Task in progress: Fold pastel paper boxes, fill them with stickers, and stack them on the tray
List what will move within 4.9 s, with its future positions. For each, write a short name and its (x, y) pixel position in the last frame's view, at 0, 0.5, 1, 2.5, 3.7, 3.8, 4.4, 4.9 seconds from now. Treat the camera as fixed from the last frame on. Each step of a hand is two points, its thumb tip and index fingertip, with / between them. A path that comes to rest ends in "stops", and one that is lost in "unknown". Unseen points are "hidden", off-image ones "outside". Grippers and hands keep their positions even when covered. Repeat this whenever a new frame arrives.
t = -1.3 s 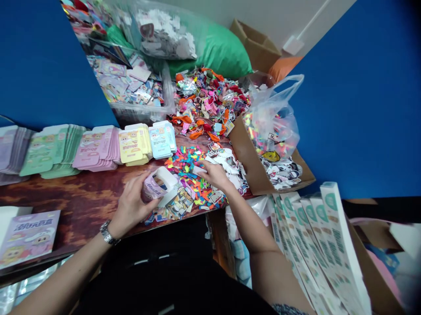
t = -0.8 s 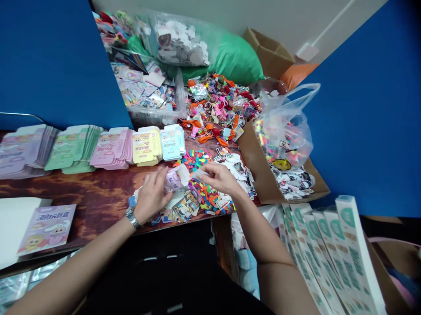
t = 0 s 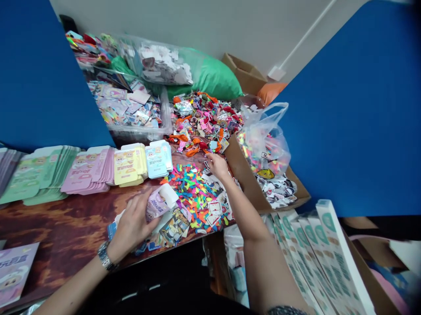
purple paper box: (160, 203) (161, 199) (158, 193) (140, 208) (120, 223) (113, 225) (117, 224) (115, 228)
left hand: (159, 213)/(154, 188) (160, 211)/(154, 187) (159, 205)/(151, 182) (151, 218)/(142, 193) (134, 227)/(110, 200) (129, 230)/(105, 203) (133, 231)/(105, 209) (133, 231)/(102, 208)
right hand: (207, 162)/(203, 158) (209, 153)/(211, 152) (213, 148)/(211, 148) (160, 207)/(152, 205) (133, 224)/(124, 204) (128, 224)/(124, 199) (120, 228)/(114, 207) (138, 222)/(125, 216)

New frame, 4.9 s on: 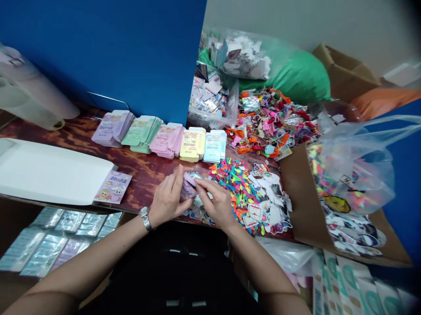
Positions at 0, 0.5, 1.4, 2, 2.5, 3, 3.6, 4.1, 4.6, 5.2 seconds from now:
purple paper box: (189, 185) (189, 186) (122, 183) (112, 188) stops
purple paper box: hidden hidden hidden (116, 119) (138, 124) (188, 172) (189, 177) (191, 179) (188, 169) (176, 170)
left hand: (190, 194)/(182, 166) (190, 194)/(183, 168) (133, 186)/(113, 164) (125, 127)/(97, 113) (146, 142)/(118, 112) (185, 183)/(188, 162) (189, 185)/(187, 155) (188, 186)/(189, 157) (194, 187)/(182, 151) (184, 186)/(174, 158)
right hand: (199, 189)/(193, 180) (200, 192)/(194, 176) (178, 201)/(173, 184) (177, 203)/(168, 188) (181, 187)/(177, 167) (197, 177)/(193, 163) (197, 180)/(190, 171) (196, 183)/(193, 166) (198, 179)/(196, 168) (204, 201)/(205, 183)

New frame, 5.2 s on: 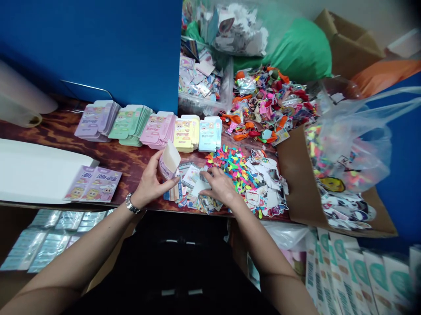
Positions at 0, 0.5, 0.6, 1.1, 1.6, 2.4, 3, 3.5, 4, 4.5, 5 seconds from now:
purple paper box: (169, 162) (182, 174) (184, 175) (186, 175) (196, 174) (205, 174) (213, 171) (210, 168) (208, 170) (210, 166) (198, 169)
dark picture card: hidden (214, 182) (213, 184) (209, 173) (199, 170) (210, 171) (211, 169) (213, 167) (212, 168) (213, 162) hidden
red strap keychain: hidden hidden hidden hidden hidden hidden hidden hidden (260, 128) (237, 130) (207, 164)
small white sticker: hidden hidden hidden hidden (262, 154) (239, 158) hidden hidden hidden hidden hidden
left hand: (179, 178)/(166, 150) (187, 189)/(180, 161) (188, 189)/(182, 162) (184, 182)/(184, 164) (197, 184)/(193, 161) (203, 184)/(203, 160) (207, 179)/(212, 158) (209, 178)/(208, 155) (206, 179)/(206, 156) (212, 178)/(205, 157) (197, 178)/(196, 155)
right hand: (202, 191)/(201, 173) (209, 187)/(212, 174) (211, 193)/(214, 177) (221, 173)/(214, 169) (259, 154)/(259, 148) (236, 157)/(237, 159) (220, 170)/(217, 171) (241, 147)/(237, 144) (262, 127)/(261, 125) (240, 135)/(240, 131) (207, 164)/(206, 162)

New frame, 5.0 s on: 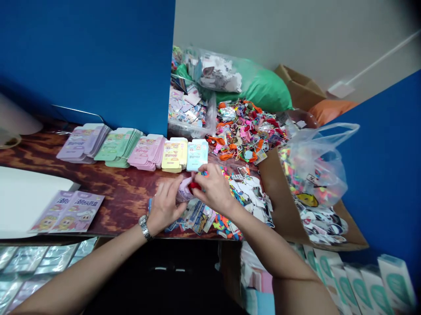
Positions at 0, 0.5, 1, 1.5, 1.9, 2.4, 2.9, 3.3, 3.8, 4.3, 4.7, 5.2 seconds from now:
purple paper box: (185, 190) (184, 196) (180, 194) (181, 200) (181, 199) (180, 197) (178, 198) (174, 199) (161, 204) (97, 203) (97, 215) (97, 215)
left hand: (184, 199)/(183, 177) (185, 203)/(184, 185) (183, 204)/(181, 178) (184, 208)/(186, 183) (185, 208)/(182, 181) (183, 207)/(175, 176) (178, 207)/(173, 177) (171, 209)/(169, 181) (167, 214)/(159, 185) (111, 213)/(90, 189) (97, 150)/(60, 131) (101, 139)/(62, 131)
right hand: (193, 185)/(193, 183) (191, 190)/(185, 173) (191, 196)/(185, 190) (189, 203)/(185, 195) (193, 196)/(188, 183) (190, 196)/(182, 192) (187, 202)/(181, 187) (180, 209)/(179, 188) (162, 206)/(158, 184) (156, 212)/(154, 189) (158, 215)/(153, 194) (163, 214)/(158, 195)

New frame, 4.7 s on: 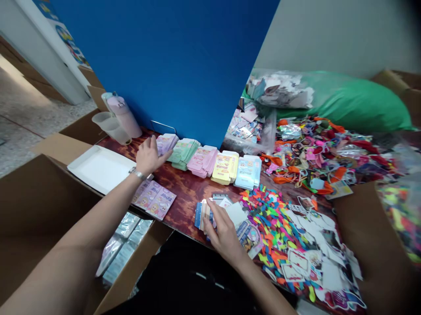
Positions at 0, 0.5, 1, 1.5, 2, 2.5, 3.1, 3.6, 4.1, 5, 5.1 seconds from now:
purple paper box: (165, 143) (165, 141) (207, 174) (230, 202) (229, 204) (222, 200) (205, 182) (218, 197) (235, 209) (236, 212) (237, 213)
blue and tan striped card: (201, 215) (201, 215) (201, 215) hidden hidden hidden hidden (253, 194) (247, 207) (240, 209) (241, 209)
left hand: (171, 154)/(155, 138) (173, 146)/(153, 137) (204, 186)/(199, 164) (222, 210)/(231, 188) (225, 212)/(228, 181) (234, 222)/(226, 179) (214, 203)/(203, 175) (221, 208)/(216, 186) (235, 222)/(237, 199) stops
right hand: (207, 220)/(208, 199) (211, 220)/(212, 201) (217, 199)/(219, 181) (243, 201)/(236, 194) (236, 213)/(235, 195) (239, 203)/(234, 194) (200, 213)/(203, 199) (273, 199)/(272, 194) (243, 225)/(237, 209) unknown

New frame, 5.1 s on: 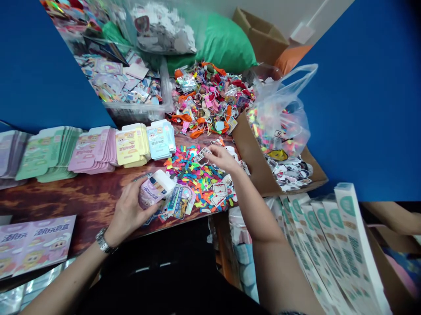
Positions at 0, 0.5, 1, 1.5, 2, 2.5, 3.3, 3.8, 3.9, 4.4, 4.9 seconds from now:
purple paper box: (156, 189) (160, 189) (159, 187) (166, 186) (165, 179) (167, 177) (168, 179) (163, 172) (159, 172) (143, 188) (145, 187)
blue and tan striped card: (157, 184) (161, 185) hidden hidden hidden (169, 175) (171, 176) hidden hidden hidden hidden
black and white lettered sticker: (203, 155) (193, 165) (193, 166) (176, 180) hidden hidden hidden hidden hidden hidden hidden
small red and black charm: hidden hidden hidden hidden hidden hidden (209, 123) (188, 111) (168, 126) (149, 169) (146, 171)
left hand: (160, 200)/(151, 177) (163, 202)/(153, 179) (163, 198)/(153, 176) (169, 194)/(162, 173) (167, 188)/(161, 167) (168, 188)/(160, 163) (169, 189)/(162, 165) (168, 183)/(155, 162) (165, 185)/(151, 163) (153, 196)/(136, 172) (153, 196)/(137, 172)
right hand: (205, 154)/(205, 157) (193, 166)/(196, 168) (193, 164)/(198, 167) (172, 180)/(170, 182) (174, 179)/(166, 175) (210, 132)/(213, 131) (211, 122)/(212, 123) (193, 111)/(195, 111) (173, 128)/(176, 127) (156, 165)/(154, 163) (155, 169)/(150, 167)

